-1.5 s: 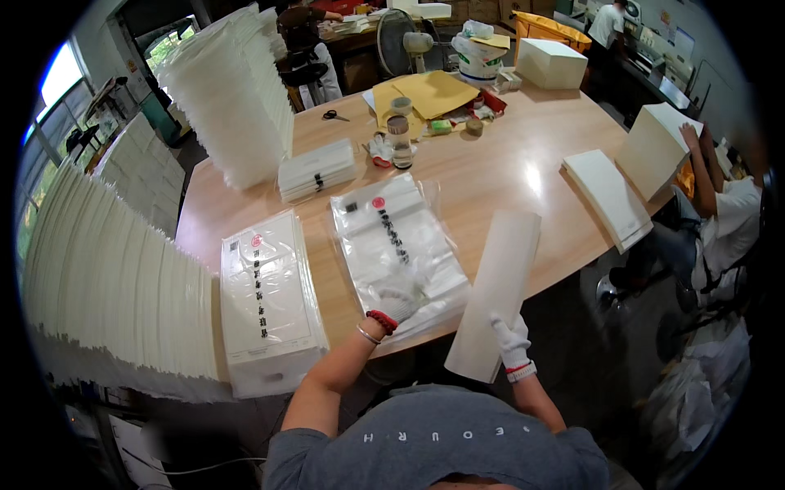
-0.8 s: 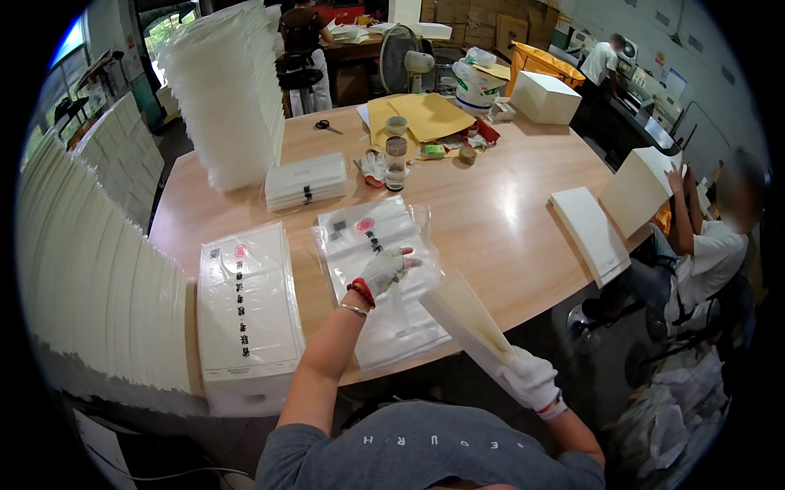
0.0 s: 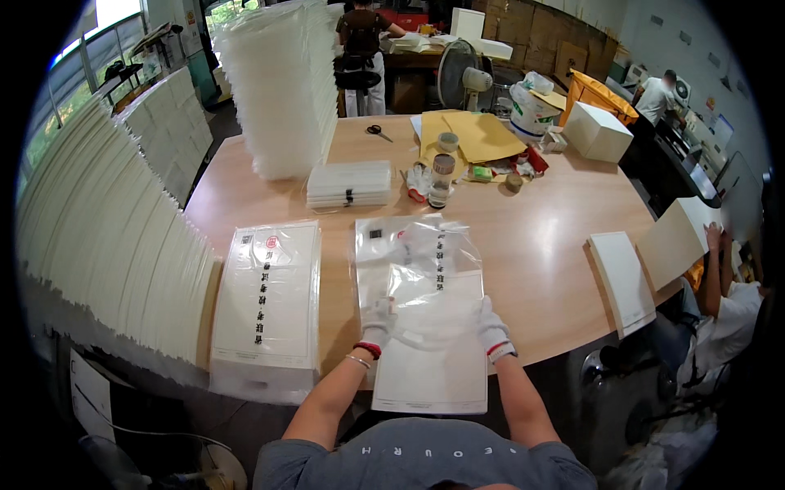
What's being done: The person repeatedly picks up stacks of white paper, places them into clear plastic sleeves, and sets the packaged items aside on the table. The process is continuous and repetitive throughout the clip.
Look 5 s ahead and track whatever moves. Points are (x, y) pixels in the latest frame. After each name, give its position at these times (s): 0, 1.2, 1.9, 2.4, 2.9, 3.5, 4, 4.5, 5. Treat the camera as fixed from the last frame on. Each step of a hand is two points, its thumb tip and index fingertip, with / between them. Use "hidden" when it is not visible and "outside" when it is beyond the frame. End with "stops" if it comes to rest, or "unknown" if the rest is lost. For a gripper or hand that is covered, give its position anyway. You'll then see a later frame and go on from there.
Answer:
white paper sheaf: (432, 341) (411, 341) (270, 289) stops
clear printed plastic sleeve: (432, 279) (411, 345) (269, 295) stops
stack of white paper sheaves: (622, 281) (622, 281) (622, 281) (622, 281) (622, 281) (620, 277) (609, 284) (553, 305) (547, 301)
left hand: (392, 315)/(391, 300) (363, 410)/(363, 413) (221, 382)/(222, 384) (326, 409)/(328, 407) (400, 363)/(400, 360) (415, 362)/(409, 354) (411, 376)/(400, 369) (416, 370)/(413, 361) (427, 349)/(424, 349)
right hand: (478, 315)/(485, 305) (474, 402)/(465, 395) (304, 381)/(307, 386) (515, 358)/(506, 359) (618, 342)/(613, 338) (651, 267)/(657, 267) (641, 268)/(637, 282) (593, 286)/(590, 302) (547, 324)/(550, 311)

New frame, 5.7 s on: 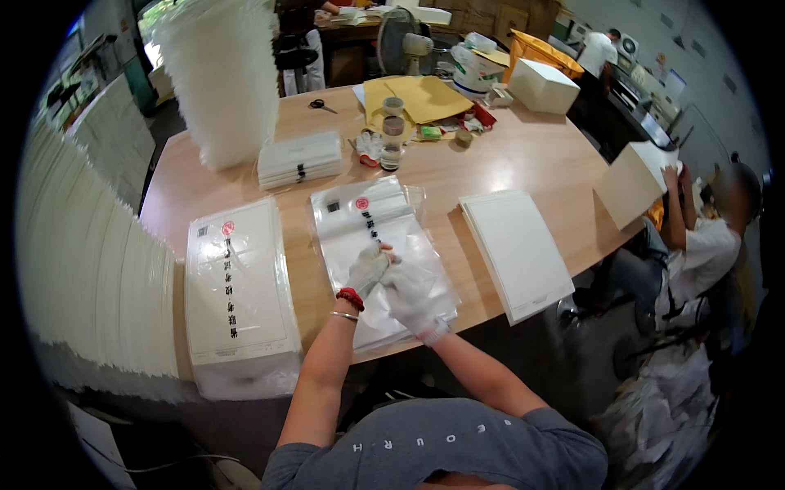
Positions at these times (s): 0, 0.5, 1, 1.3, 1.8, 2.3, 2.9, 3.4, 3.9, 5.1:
white paper sheaf: hidden (519, 248) (495, 301) (486, 303) (510, 295) (437, 297) (399, 320) (401, 321) (395, 313) (233, 283)
clear printed plastic sleeve: (383, 257) (390, 263) (390, 263) (390, 263) (384, 258) (405, 244) (392, 258) (400, 310) (397, 319) (234, 290)
left hand: (390, 253)/(389, 249) (409, 279)/(409, 260) (469, 331)/(472, 321) (466, 371)/(464, 333) (415, 274)/(408, 262) (453, 294)/(459, 277) (352, 310)/(348, 304) (366, 379)/(360, 380) (363, 399)/(364, 398) (406, 329)/(402, 324)
right hand: (391, 292)/(392, 276) (507, 315)/(514, 293) (497, 351)/(499, 336) (495, 333)/(485, 326) (499, 342)/(506, 326) (444, 306)/(452, 288) (439, 305)/(436, 286) (461, 370)/(460, 346) (471, 375)/(466, 361) (451, 361)/(446, 358)

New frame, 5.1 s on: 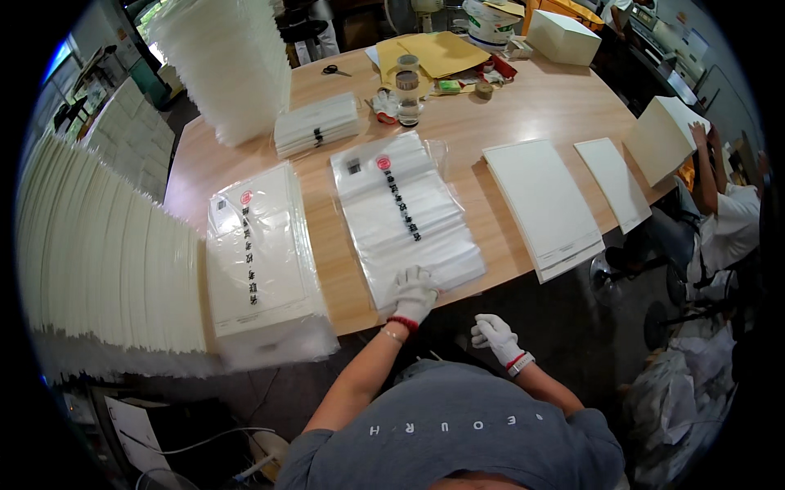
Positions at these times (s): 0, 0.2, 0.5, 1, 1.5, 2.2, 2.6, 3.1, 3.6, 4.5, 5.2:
white paper sheaf: hidden hidden hidden hidden (547, 202) (519, 277) (485, 264) (435, 271) (422, 275) (416, 248) (260, 243)
clear printed plastic sleeve: (406, 218) (407, 217) (406, 216) (407, 221) (412, 221) (412, 221) (404, 226) (408, 208) (408, 230) (417, 255) (260, 250)
left hand: (433, 288)/(429, 282) (432, 273)/(425, 277) (403, 248)/(404, 251) (435, 206)/(429, 187) (437, 259)/(438, 242) (497, 318)/(494, 293) (421, 232)/(411, 212) (440, 269)/(446, 254) (382, 284)/(368, 279) (389, 322)/(392, 326) (269, 370)/(270, 367)
right hand: (479, 322)/(475, 319) (479, 314)/(473, 312) (434, 262)/(436, 249) (418, 243)/(417, 232) (537, 265)/(549, 237) (541, 290)/(525, 284) (508, 310)/(507, 299) (471, 230)/(480, 217) (475, 269)/(477, 249) (490, 291)/(483, 291) (368, 338)/(362, 335)

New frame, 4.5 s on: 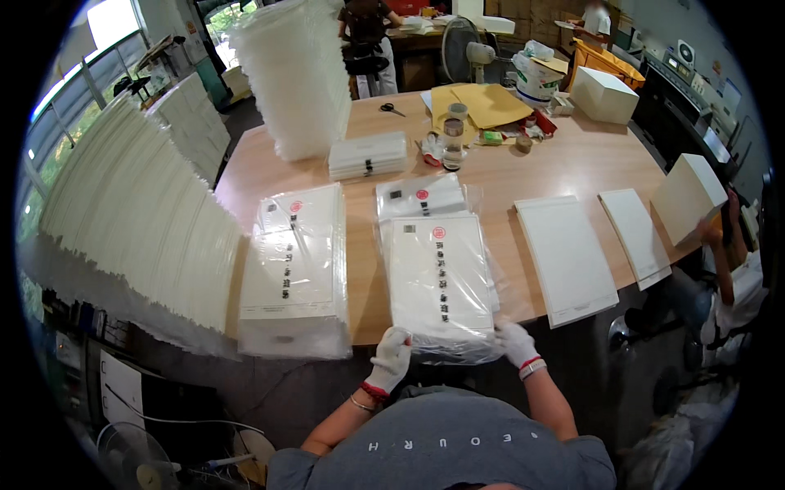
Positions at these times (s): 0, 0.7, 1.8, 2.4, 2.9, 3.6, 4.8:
white paper sheaf: (440, 279) (298, 249) stops
clear printed plastic sleeve: (440, 285) (298, 255) stops
white paper sheaf: hidden hidden hidden hidden (567, 260) (531, 325) (475, 312)
left hand: (403, 338)/(404, 343) (278, 367)/(280, 364) (411, 257)/(420, 263) (471, 279)/(473, 267) (460, 311)/(466, 292) (503, 357)/(509, 324) (503, 315)/(511, 303)
right hand: (501, 328)/(495, 328) (380, 350)/(375, 348) (491, 311)/(498, 308) (449, 275)/(442, 273) (556, 324)/(567, 305) (556, 336)/(540, 330) (481, 326)/(485, 313)

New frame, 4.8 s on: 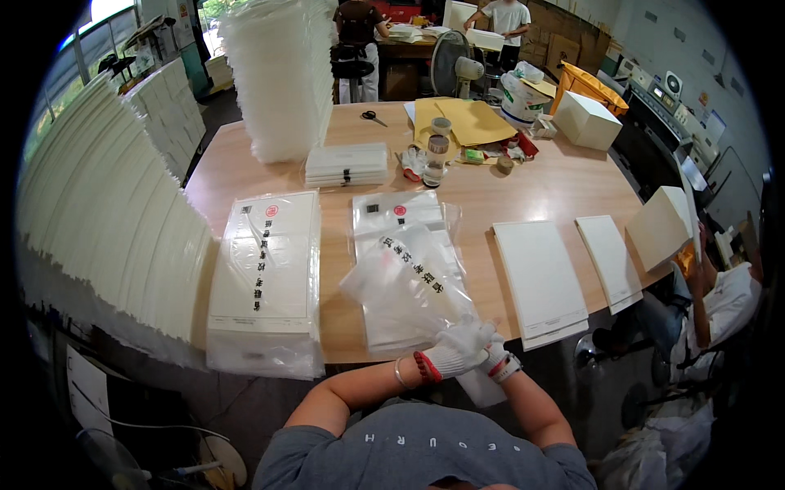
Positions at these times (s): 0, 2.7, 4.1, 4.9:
white paper sheaf: (448, 331) (265, 259) stops
clear printed plastic sleeve: (411, 279) (264, 266) stops
clear printed plastic sleeve: (400, 216) (400, 216) (410, 269) (411, 271)
left hand: (480, 339)/(488, 327) (323, 384)/(325, 380) (430, 258)/(427, 244) (479, 333)/(486, 337)
right hand: (455, 346)/(459, 334) (383, 369)/(378, 366) (413, 299)/(415, 286) (514, 344)/(517, 342)

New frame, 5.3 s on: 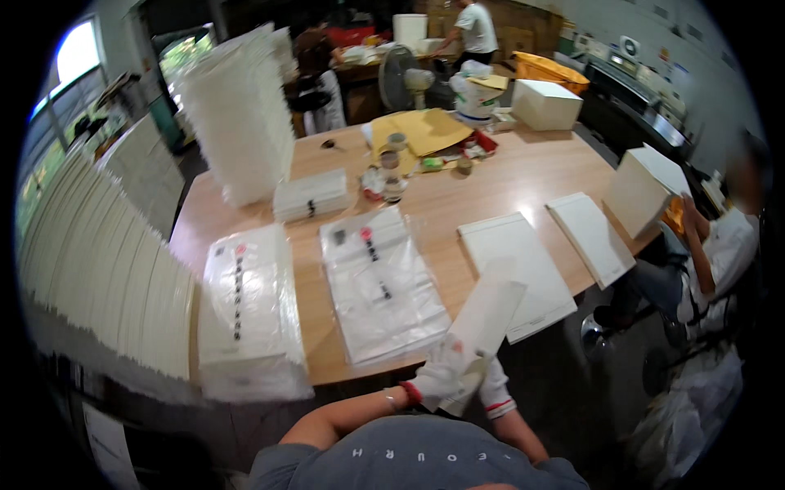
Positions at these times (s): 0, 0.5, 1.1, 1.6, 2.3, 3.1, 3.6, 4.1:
white paper sheaf: (481, 331) (426, 318) (426, 334) (408, 336) (395, 324) (248, 292) stops
clear printed plastic sleeve: (383, 285) (379, 269) (393, 268) (407, 324) (396, 329) (247, 298) stops
clear printed plastic sleeve: hidden hidden hidden (364, 240) (364, 240) (364, 240) (383, 280) (383, 281)
left hand: (456, 374)/(460, 349) (395, 287)/(392, 272) (379, 313)/(375, 300) (374, 391)/(370, 387) (362, 398)/(363, 396) (344, 388)/(342, 381) (399, 325)/(396, 325) (359, 270)/(363, 269)
right hand: (487, 356)/(478, 350) (452, 362)/(454, 347) (451, 304)/(460, 287) (460, 382)/(464, 352) (439, 371)/(432, 365) (376, 380)/(372, 380) (445, 377)/(442, 375) (419, 314)/(423, 306)

